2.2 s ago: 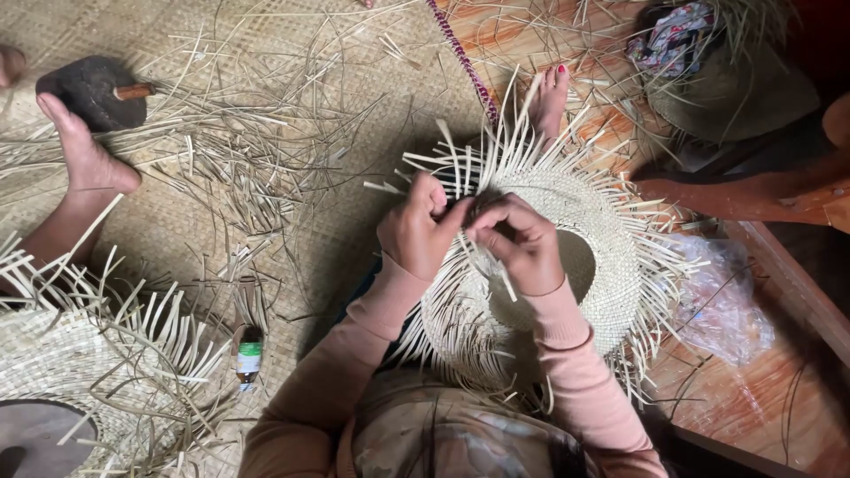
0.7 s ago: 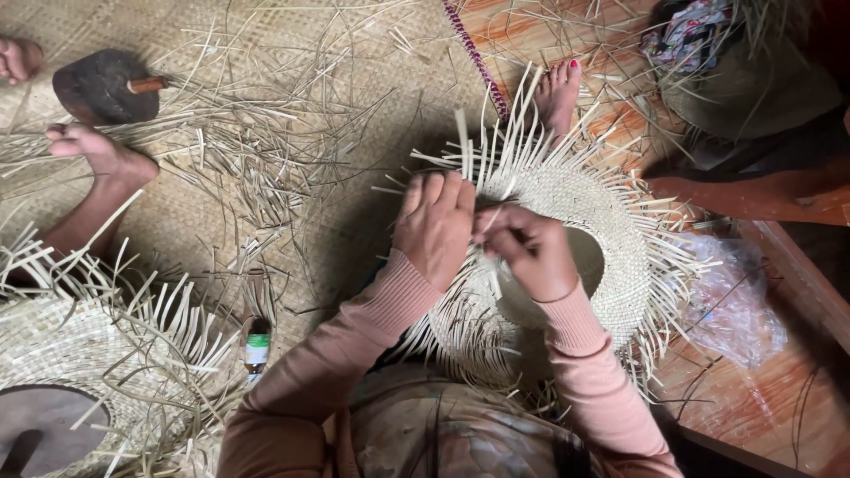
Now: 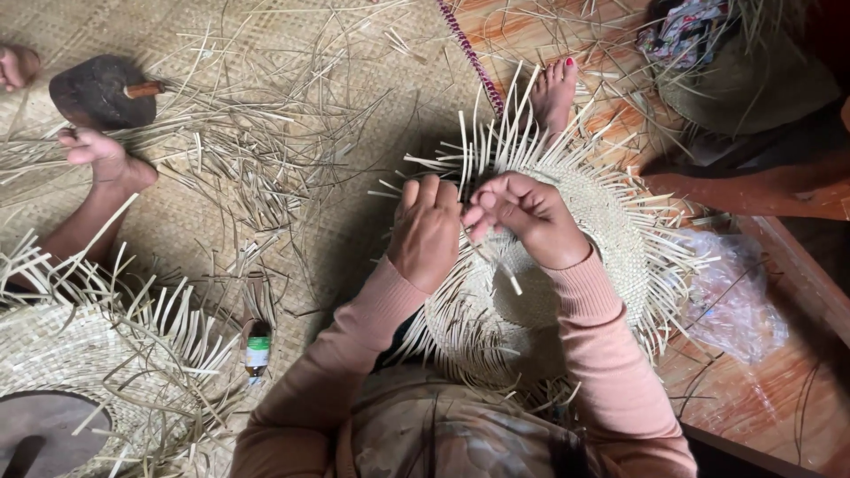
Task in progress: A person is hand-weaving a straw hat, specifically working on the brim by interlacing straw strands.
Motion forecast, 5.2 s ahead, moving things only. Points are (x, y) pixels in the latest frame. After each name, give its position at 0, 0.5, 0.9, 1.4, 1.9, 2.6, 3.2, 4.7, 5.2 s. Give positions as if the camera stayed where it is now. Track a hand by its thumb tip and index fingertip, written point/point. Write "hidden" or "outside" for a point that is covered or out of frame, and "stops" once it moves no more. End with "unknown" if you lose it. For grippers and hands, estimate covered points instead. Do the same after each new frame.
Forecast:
left hand: (455, 211)/(449, 208) (460, 240)/(449, 210) (458, 221)/(457, 215) (463, 214)/(459, 215) (461, 208)/(458, 210) (457, 209)/(459, 213) (469, 211)/(466, 217) (469, 211)/(463, 223) (483, 218)/(473, 226)
right hand: (485, 197)/(472, 199) (461, 238)/(457, 232) (477, 222)/(471, 218) (492, 207)/(491, 203) (474, 217)/(474, 217) (471, 223)/(469, 224) (486, 204)/(504, 219) (478, 227)/(477, 222) (483, 209)/(494, 203)

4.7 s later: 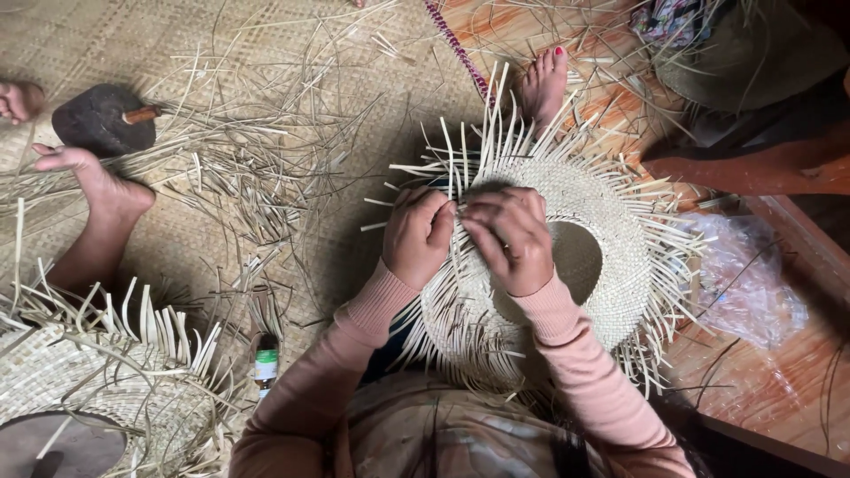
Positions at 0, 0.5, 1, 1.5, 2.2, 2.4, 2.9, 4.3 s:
left hand: (453, 203)/(448, 216) (466, 209)/(457, 218) (460, 209)/(452, 208) (461, 212)/(471, 207) (442, 166)/(455, 150) (450, 173)/(461, 155) (447, 203)/(441, 210) (446, 203)/(443, 213)
right hand: (460, 219)/(459, 214) (467, 200)/(477, 193) (471, 226)/(469, 230) (465, 207)/(471, 206) (460, 210)/(469, 219) (523, 197)/(519, 202) (477, 187)/(463, 195) (491, 188)/(492, 187)

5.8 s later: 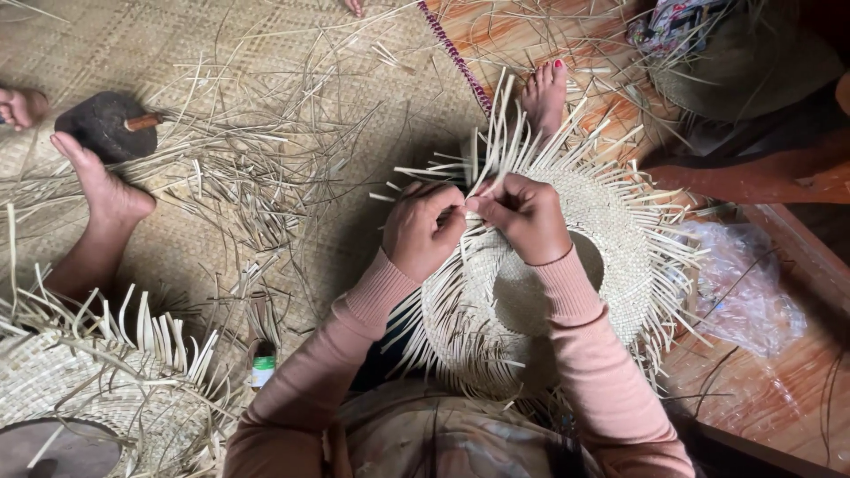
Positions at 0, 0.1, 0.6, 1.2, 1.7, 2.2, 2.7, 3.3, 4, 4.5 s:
left hand: (466, 212)/(462, 215) (462, 210)/(463, 216) (469, 210)/(463, 215) (463, 211)/(454, 220) (468, 214)/(476, 212) (464, 170)/(442, 175) (395, 181)/(411, 174) (467, 204)/(453, 199) (388, 184)/(436, 166) (417, 157)/(440, 142)
right hand: (471, 204)/(482, 208) (470, 208)/(483, 213) (481, 193)/(483, 203) (471, 220)/(471, 223) (478, 211)/(471, 206) (463, 217)/(463, 209) (476, 201)/(480, 201) (469, 197)/(473, 197) (469, 199)/(473, 189) (497, 164)/(477, 161)

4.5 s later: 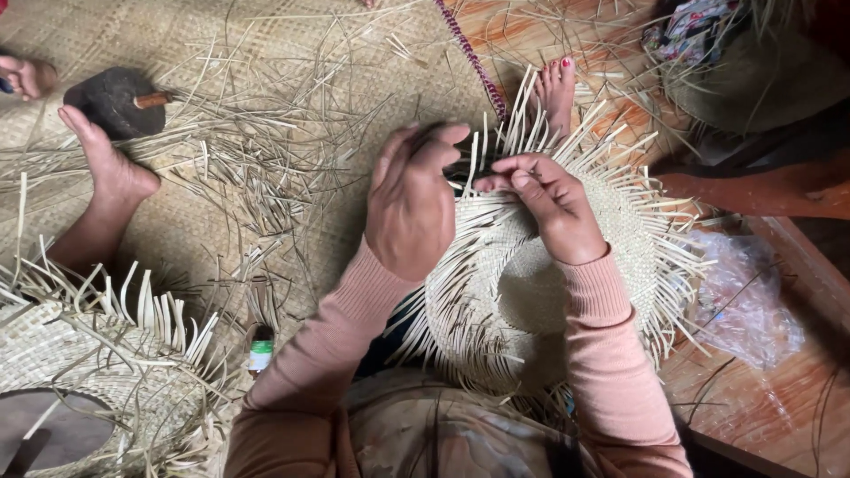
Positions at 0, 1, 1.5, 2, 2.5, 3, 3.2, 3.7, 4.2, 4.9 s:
left hand: (437, 158)/(461, 144) (457, 194)/(457, 194) (469, 205)/(461, 209) (455, 210)/(459, 213) (455, 206)/(455, 213) (460, 209)/(462, 220) (463, 203)/(463, 214) (470, 209)/(465, 217) (471, 204)/(468, 216) (478, 210)/(471, 218)
right hand: (513, 169)/(493, 166) (473, 208)/(473, 224) (477, 230)/(474, 218) (482, 202)/(471, 201) (504, 199)/(507, 193) (468, 208)/(475, 209) (471, 216)/(469, 217) (485, 193)/(493, 198) (476, 226)/(471, 227) (481, 209)/(488, 199)

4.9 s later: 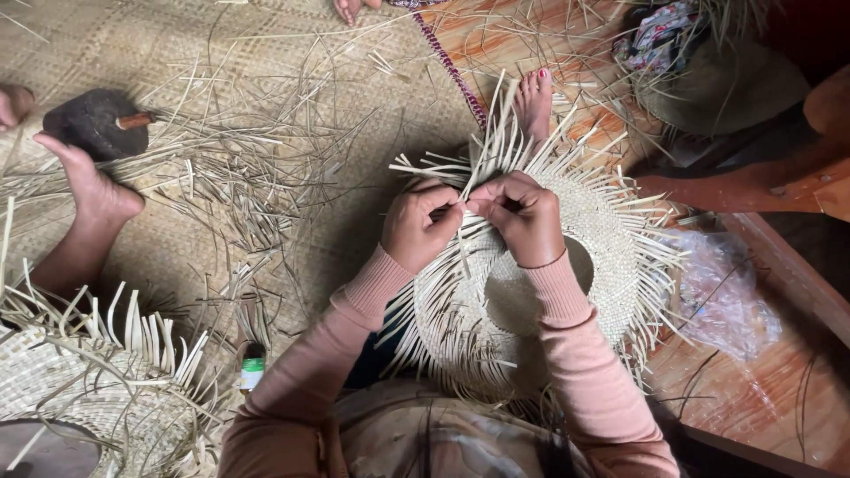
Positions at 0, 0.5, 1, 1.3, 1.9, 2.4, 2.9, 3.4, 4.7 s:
left hand: (463, 209)/(456, 217) (461, 204)/(460, 210) (460, 209)/(461, 204) (457, 183)/(433, 185) (433, 169)/(429, 158) (449, 193)/(445, 196) (452, 205)/(444, 208) (452, 219)/(454, 218) (447, 203)/(447, 208)
right hand: (466, 207)/(472, 198) (464, 215)/(463, 216) (461, 210)/(477, 218) (460, 208)/(456, 199) (530, 172)/(527, 162) (469, 204)/(460, 220) (484, 196)/(469, 211) (475, 220)/(471, 216) (461, 203)/(478, 206)

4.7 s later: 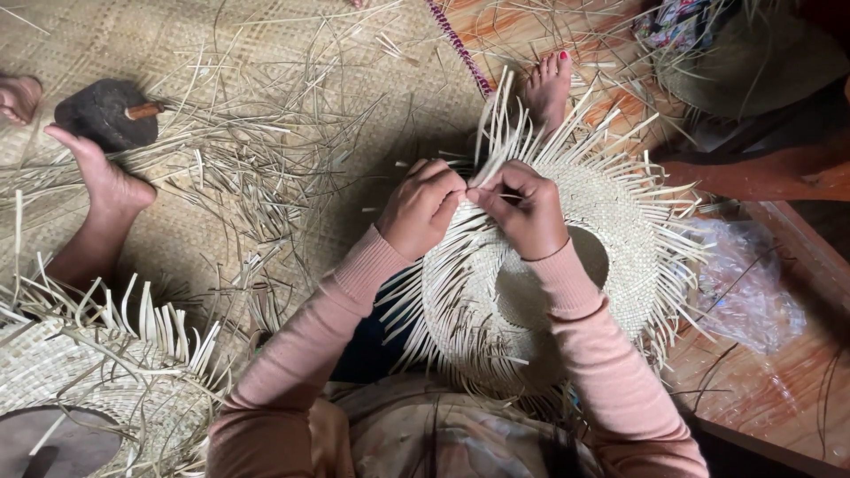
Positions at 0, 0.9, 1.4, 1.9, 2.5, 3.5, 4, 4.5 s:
partly woven straw hat: (545, 271) (545, 273) (547, 268) (546, 271) (526, 262) (520, 274) (513, 263) (508, 257)
left hand: (455, 194)/(455, 199) (467, 191)/(469, 199) (464, 187)/(466, 199) (477, 199)/(468, 201) (444, 199)/(440, 208) (448, 243)/(436, 238) (441, 242)/(444, 236) (418, 211)/(392, 195)
right hand: (470, 195)/(487, 198) (481, 188)/(487, 181) (473, 193)/(486, 200) (486, 168)/(499, 172) (443, 249)/(443, 226) (507, 300)/(513, 286) (451, 239)/(444, 229) (418, 244)/(419, 228)

